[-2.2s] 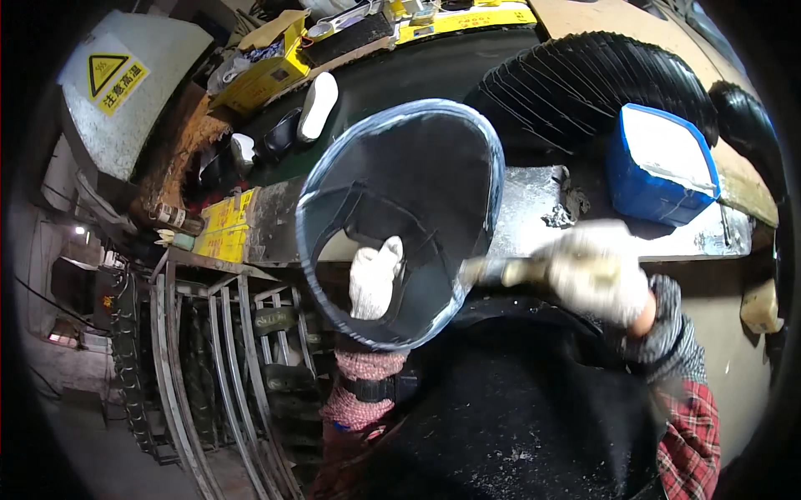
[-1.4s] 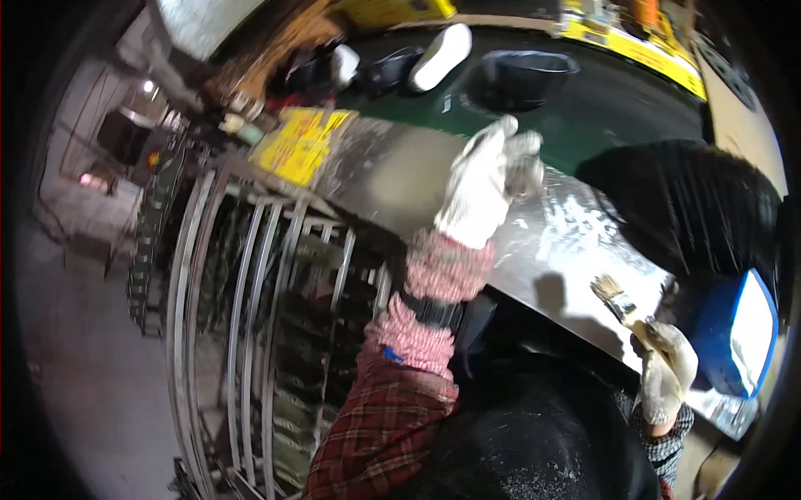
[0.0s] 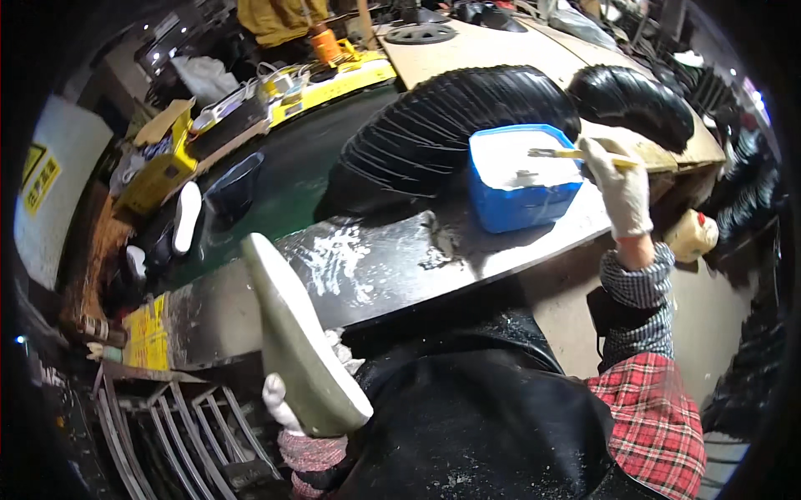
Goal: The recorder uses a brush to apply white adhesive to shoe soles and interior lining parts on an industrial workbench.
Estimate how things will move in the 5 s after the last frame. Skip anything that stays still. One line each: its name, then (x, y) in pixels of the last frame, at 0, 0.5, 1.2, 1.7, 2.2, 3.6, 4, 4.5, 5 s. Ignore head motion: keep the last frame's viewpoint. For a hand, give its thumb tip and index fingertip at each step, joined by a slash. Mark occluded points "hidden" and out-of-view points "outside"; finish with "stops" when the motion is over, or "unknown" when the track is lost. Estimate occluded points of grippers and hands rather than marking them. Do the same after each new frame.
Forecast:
wooden-handled glue brush: (578, 155) (474, 228) (314, 235) (360, 360) (357, 228) (573, 152) (561, 194) (375, 238) (299, 394)
green shoe last with white insole: (300, 344) (314, 351) (368, 340) (352, 320) (367, 347) (218, 192) stops
black shoe upper: hidden hidden hidden hidden hidden (258, 295) (268, 346) (280, 320) (286, 276)
left hand: (263, 383)/(309, 327) (290, 376)/(345, 371) (309, 370)/(344, 347) (297, 365)/(323, 341) (305, 384)/(333, 359) (219, 319)/(237, 330) (282, 366)/(295, 355) (300, 338)/(295, 327) (307, 309)/(311, 312)
right hand: (578, 145)/(574, 144) (496, 226)/(487, 219) (307, 249)/(313, 247) (380, 352)/(370, 339) (369, 243)/(358, 233) (567, 152)/(571, 149) (571, 191)/(574, 189) (379, 226)/(372, 224) (325, 397)/(297, 363)

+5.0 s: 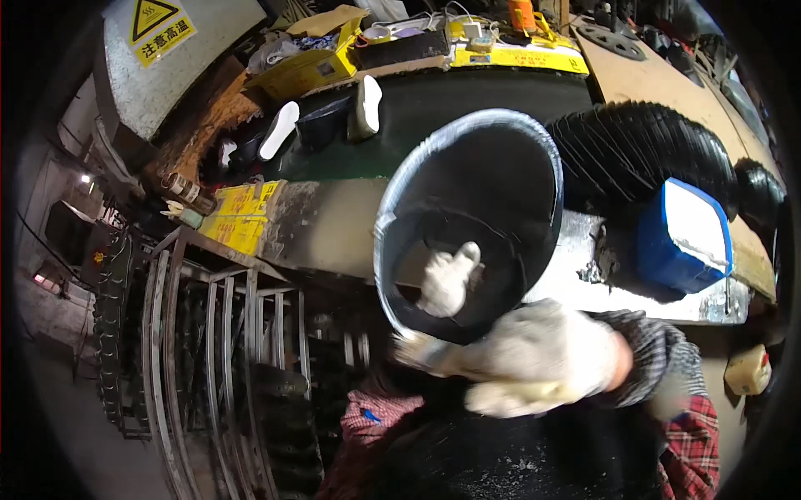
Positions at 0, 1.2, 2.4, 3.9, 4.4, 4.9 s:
wooden-handled glue brush: (461, 361) (579, 272) (612, 209) (543, 214) (533, 310) (540, 305)
black shoe upper: (469, 225) (370, 118) stops
green shoe last with white insole: hidden hidden (353, 389) (493, 290) (494, 318) (473, 315)
left hand: (466, 264)/(470, 269) (433, 156)/(443, 151) (391, 404)/(412, 379) (427, 326)/(477, 321) (433, 313)/(480, 301) (426, 320)/(471, 312)
right hand: (489, 375)/(474, 328) (604, 292)/(601, 273) (657, 234)/(647, 207) (543, 233)/(537, 231) (536, 318)/(534, 314) (568, 305)/(558, 295)

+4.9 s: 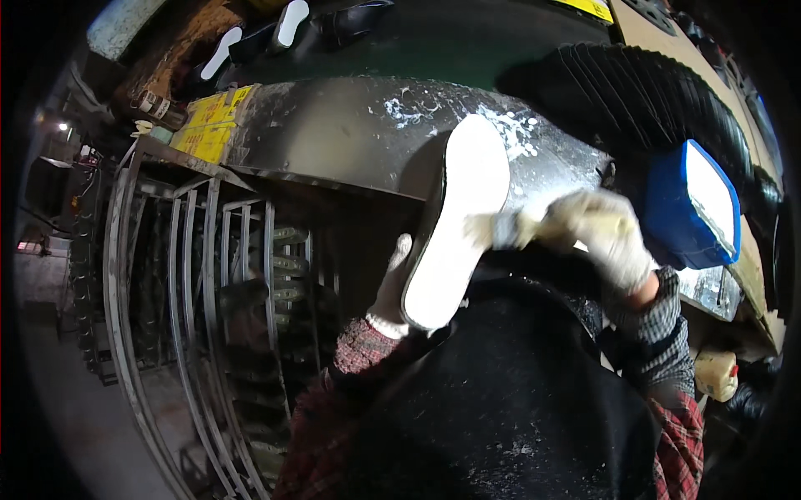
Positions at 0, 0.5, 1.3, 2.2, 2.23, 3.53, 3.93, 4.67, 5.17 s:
wooden-handled glue brush: (536, 230) (531, 165) (643, 245) (742, 249) (746, 256) (449, 165) (635, 229) (585, 227) (560, 222)
green shoe last with white insole: (457, 222) (451, 226) (321, 15) stops
black shoe upper: hidden hidden hidden (503, 146) (496, 142) (504, 134) (496, 158) (435, 60) (371, 3)
left hand: (396, 235)/(450, 230) (389, 237)/(443, 233) (434, 41)/(448, 75) (445, 171)/(444, 153) (438, 163)/(439, 138) (460, 198)/(465, 180) (453, 168)/(463, 156) (438, 114)/(441, 95) (303, 247)/(313, 237)
right hand: (569, 235)/(557, 222) (548, 227)/(535, 195) (644, 268)/(642, 245) (740, 241)/(742, 241) (744, 250)/(748, 249) (506, 213)/(498, 153) (632, 257)/(626, 236) (592, 257)/(597, 230) (592, 240)/(588, 221)

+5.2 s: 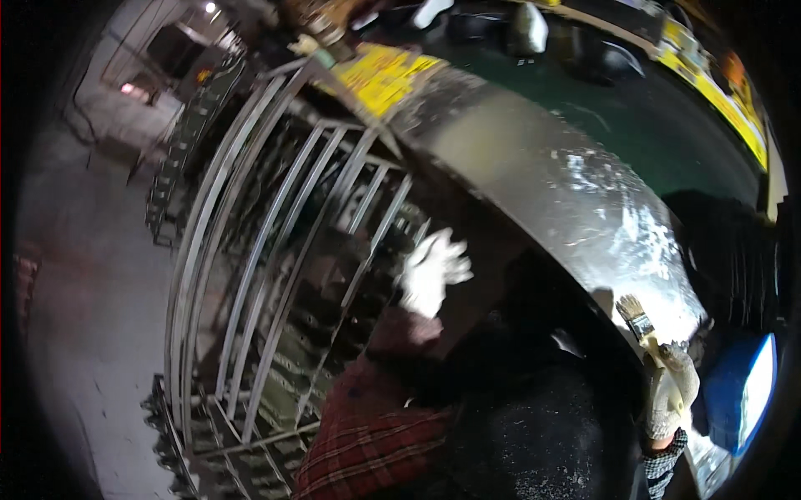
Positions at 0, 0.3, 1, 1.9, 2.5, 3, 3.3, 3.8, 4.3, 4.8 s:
wooden-handled glue brush: (648, 340) (631, 327) hidden (663, 369) (682, 250) (587, 398) (586, 365) (628, 320) (692, 384) (679, 453)
green shoe last with white insole: hidden hidden (445, 248) (538, 246) (541, 276) (551, 259) (547, 261) (519, 267) (555, 38) (555, 38)
left hand: (436, 240)/(446, 233) (326, 254)/(334, 261) (401, 309)/(481, 279) (516, 275)/(549, 325) (516, 293)/(552, 309) (535, 308)/(558, 306) (515, 299)/(536, 296) (503, 267)/(537, 298) (551, 115)/(569, 136) (694, 145)/(696, 179)
right hand: (662, 369)/(667, 351) (646, 354)/(652, 336) unknown

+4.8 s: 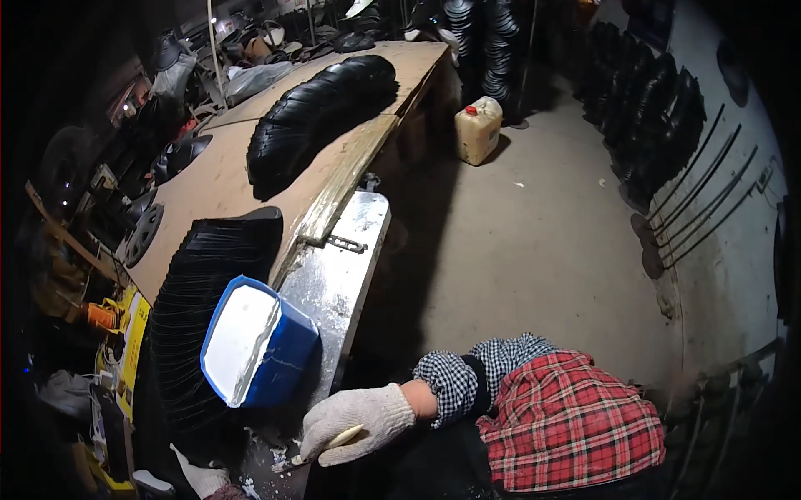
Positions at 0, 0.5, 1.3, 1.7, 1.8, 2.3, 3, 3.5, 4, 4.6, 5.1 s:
wooden-handled glue brush: (319, 447) (247, 364) (281, 364) outside (220, 497) outside outside (273, 473) outside outside (232, 301)
left hand: (164, 449)/(185, 436) outside outside outside outside outside outside outside outside outside outside
right hand: (329, 464)/(313, 458) (243, 379)/(235, 357) (267, 365)/(272, 364) outside outside/(224, 495) outside (274, 496)/(261, 491) (282, 474)/(276, 459) outside outside (227, 295)/(224, 287)

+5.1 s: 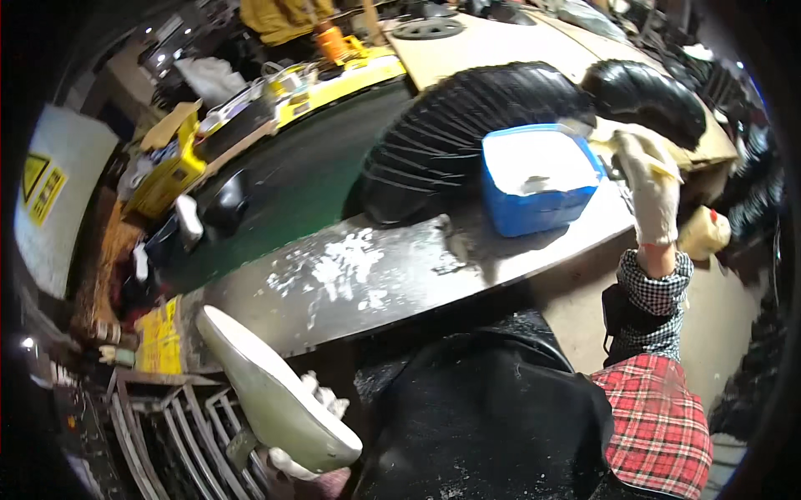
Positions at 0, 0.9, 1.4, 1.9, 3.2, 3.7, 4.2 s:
wooden-handled glue brush: (611, 144) (368, 253) (361, 327) (414, 358) (549, 294) (560, 303) (586, 175)
green shoe last with white insole: (278, 394) (352, 349) (351, 341) (345, 350) (270, 177) hidden hidden
left hand: (275, 454)/(294, 381) (326, 385)/(358, 362) (327, 373)/(365, 350) (322, 367)/(360, 349) (330, 173)/(350, 181) (353, 234)/(347, 235) (299, 294)/(283, 276)
right hand: (619, 139)/(610, 131) (366, 261)/(363, 258) (349, 321)/(351, 316) (431, 377)/(415, 361) (545, 315)/(541, 291) (550, 319)/(547, 293) (576, 170)/(579, 168)

